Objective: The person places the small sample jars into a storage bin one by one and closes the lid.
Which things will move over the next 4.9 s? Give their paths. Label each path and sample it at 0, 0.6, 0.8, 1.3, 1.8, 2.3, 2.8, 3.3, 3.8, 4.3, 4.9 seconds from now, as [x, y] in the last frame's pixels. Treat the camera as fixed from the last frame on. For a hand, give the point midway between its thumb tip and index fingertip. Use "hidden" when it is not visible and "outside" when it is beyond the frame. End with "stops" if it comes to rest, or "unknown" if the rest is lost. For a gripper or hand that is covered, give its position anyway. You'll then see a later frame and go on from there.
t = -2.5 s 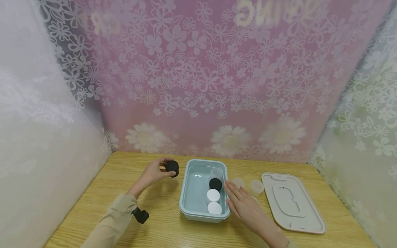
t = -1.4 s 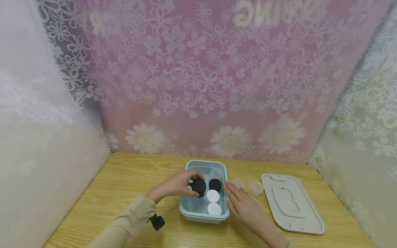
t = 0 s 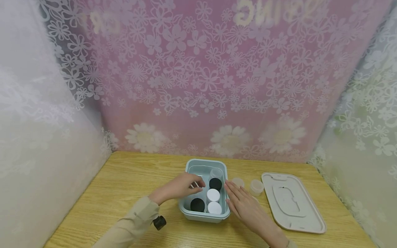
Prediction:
small clear jar: hidden hidden hidden hidden hidden hidden [251, 204] [251, 205] [252, 200] [245, 183] [217, 177]
left hand: [207, 189] [194, 169] [193, 173] [192, 176] stops
right hand: [229, 193] [229, 193] [229, 192] [229, 192] [229, 192] [235, 186] [252, 187] [253, 198] [254, 196] [248, 181] [221, 175]

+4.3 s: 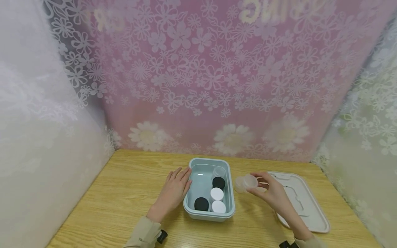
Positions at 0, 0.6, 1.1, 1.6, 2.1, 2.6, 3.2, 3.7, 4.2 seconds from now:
small clear jar: [249, 183] [221, 176] [206, 181] [201, 188] [200, 191] stops
right hand: [252, 180] [225, 175] [209, 180] [204, 186] [204, 189] [204, 188] [220, 171] [241, 169] [261, 174]

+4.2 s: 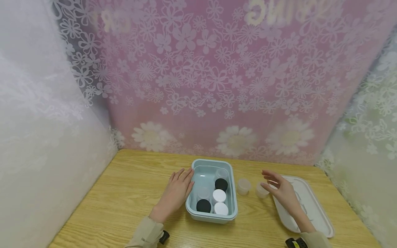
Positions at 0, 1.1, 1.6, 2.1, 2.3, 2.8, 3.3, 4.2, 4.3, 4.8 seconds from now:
small clear jar: [262, 189] [262, 185] [256, 177] [238, 170] [228, 169] [211, 172] [204, 179] [204, 182] stops
right hand: [265, 176] [265, 183] [260, 175] [242, 168] [232, 167] [215, 171] [208, 177] [209, 177] [212, 173] [231, 164]

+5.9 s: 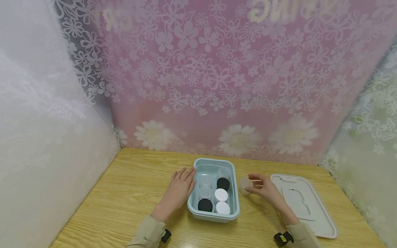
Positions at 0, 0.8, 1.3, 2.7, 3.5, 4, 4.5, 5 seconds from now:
small clear jar: [246, 186] [247, 176] [241, 165] [209, 168] [208, 171] stops
right hand: [251, 181] [251, 174] [245, 163] [213, 167] [212, 168] [211, 172] [211, 172] [219, 167]

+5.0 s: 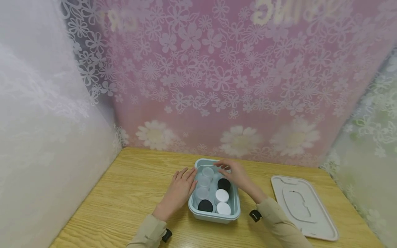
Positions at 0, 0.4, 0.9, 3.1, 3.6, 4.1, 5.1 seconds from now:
white storage bin lid: [303, 206] [303, 206] [303, 206] [306, 192] [287, 180] [269, 175] [237, 161]
left hand: [202, 176] [204, 175] [236, 172] [284, 191] [266, 176] [247, 171] [219, 159]
right hand: [220, 167] [240, 164] [278, 171] [333, 201] [313, 187] [296, 180] [265, 159]

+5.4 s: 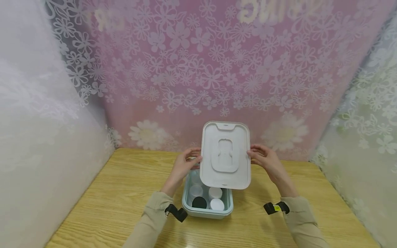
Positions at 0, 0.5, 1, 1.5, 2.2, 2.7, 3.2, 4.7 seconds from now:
white storage bin lid: [225, 154] [223, 148] [220, 148] [219, 158] [218, 158] [214, 166] [209, 174] hidden
left hand: [206, 153] [203, 153] [203, 159] [201, 158] [197, 159] [195, 163] [192, 167] unknown
right hand: [252, 150] [251, 147] [250, 149] [250, 159] [248, 157] [242, 162] [237, 170] unknown

